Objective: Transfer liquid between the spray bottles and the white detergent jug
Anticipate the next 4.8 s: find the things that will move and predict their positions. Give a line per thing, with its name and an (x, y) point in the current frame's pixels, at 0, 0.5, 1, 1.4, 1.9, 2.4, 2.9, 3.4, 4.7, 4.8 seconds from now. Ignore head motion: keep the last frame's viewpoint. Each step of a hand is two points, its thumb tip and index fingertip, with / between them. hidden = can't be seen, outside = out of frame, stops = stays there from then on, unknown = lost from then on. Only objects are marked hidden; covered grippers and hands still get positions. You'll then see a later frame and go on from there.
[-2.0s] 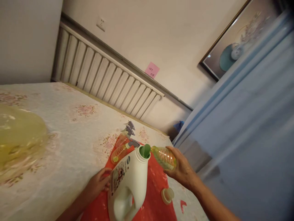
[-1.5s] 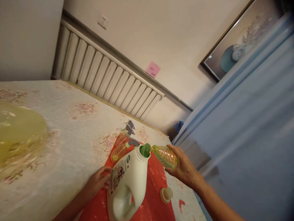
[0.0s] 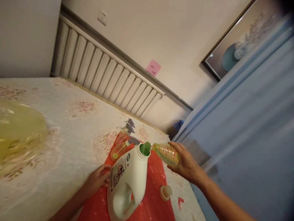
clear yellow ribbed spray bottle: (167, 154) (167, 153) (168, 152) (168, 151) (168, 150) (168, 150) (167, 150) stops
right hand: (171, 163)/(168, 143) (172, 162)/(168, 142) (172, 161)/(168, 141) (172, 160)/(168, 141) (172, 160)/(168, 140) (172, 159)/(168, 140) (173, 159)/(167, 140) (173, 158)/(167, 139) (175, 155)/(166, 138) (174, 155)/(166, 138)

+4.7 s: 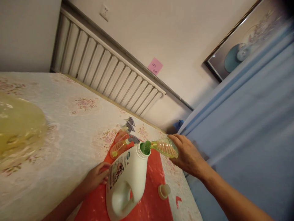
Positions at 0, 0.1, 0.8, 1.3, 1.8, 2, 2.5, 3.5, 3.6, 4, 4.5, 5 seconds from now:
clear yellow ribbed spray bottle: (167, 147) (167, 147) (166, 146) (165, 145) (164, 144) (164, 144) (164, 144) (151, 182) (150, 184) (146, 191) (145, 188) (152, 191)
grey trigger spray head with tube: hidden hidden hidden hidden hidden hidden hidden (143, 160) (143, 160) (143, 160) (155, 157) (167, 155)
left hand: (112, 170)/(112, 167) (112, 170)/(111, 167) (112, 170)/(111, 168) (112, 169)/(111, 168) (112, 169)/(112, 167) (112, 169)/(111, 168) (111, 169)/(111, 167) outside outside/(140, 217) (142, 218)/(138, 192) (146, 204)/(139, 178) (153, 203)/(148, 182)
right hand: (175, 155)/(167, 137) (174, 155)/(167, 137) (174, 152)/(165, 136) (175, 149)/(165, 134) (175, 148)/(165, 133) (175, 148)/(165, 133) (174, 149)/(164, 134) (150, 190)/(152, 173) (148, 193)/(151, 175) (156, 189)/(154, 174) unknown

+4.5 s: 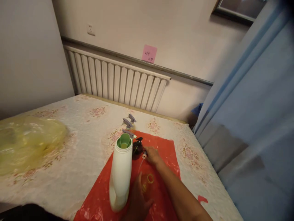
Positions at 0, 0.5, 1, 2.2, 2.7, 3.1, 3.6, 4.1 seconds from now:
clear yellow ribbed spray bottle: (147, 183) (150, 186) (155, 199) (160, 210) (157, 208) (160, 220) (160, 210) hidden
grey trigger spray head with tube: (157, 151) (169, 147) (194, 157) (173, 194) (169, 190) (176, 203) (166, 187) (167, 181)
left hand: (149, 199)/(140, 173) (152, 200)/(146, 177) (156, 213)/(151, 186) outside/(157, 194) outside/(152, 192) outside/(158, 199) outside/(160, 188) unknown

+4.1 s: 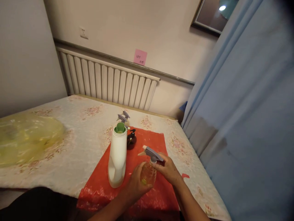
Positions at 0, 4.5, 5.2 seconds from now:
grey trigger spray head with tube: (153, 155) (131, 117) (131, 117)
right hand: (153, 163)/(152, 161) (126, 149)/(127, 147) (123, 158)/(125, 156)

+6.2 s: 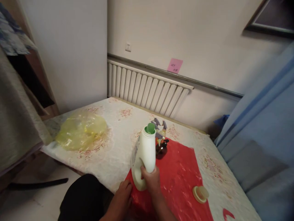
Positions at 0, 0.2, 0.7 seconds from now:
white detergent jug: (144, 157) (140, 151) (138, 150)
left hand: (130, 198)/(135, 192) (131, 195)/(136, 189) (133, 194)/(136, 186)
right hand: (141, 166)/(144, 167) (136, 158)/(138, 160) (133, 164)/(135, 160)

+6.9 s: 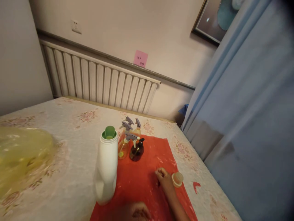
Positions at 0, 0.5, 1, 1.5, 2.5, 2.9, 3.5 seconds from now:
brown bottle with green label: (136, 152) (134, 152) (134, 155) (136, 181) (133, 189) stops
black pump head with tube: (142, 141) (141, 142) (144, 143) (152, 163) (152, 170) (155, 163) (175, 147)
right hand: (155, 170)/(157, 175) (136, 148)/(139, 143) (141, 148)/(142, 147) (149, 168)/(148, 166) (148, 176)/(152, 166) (156, 167)/(159, 158) (176, 148)/(177, 147)

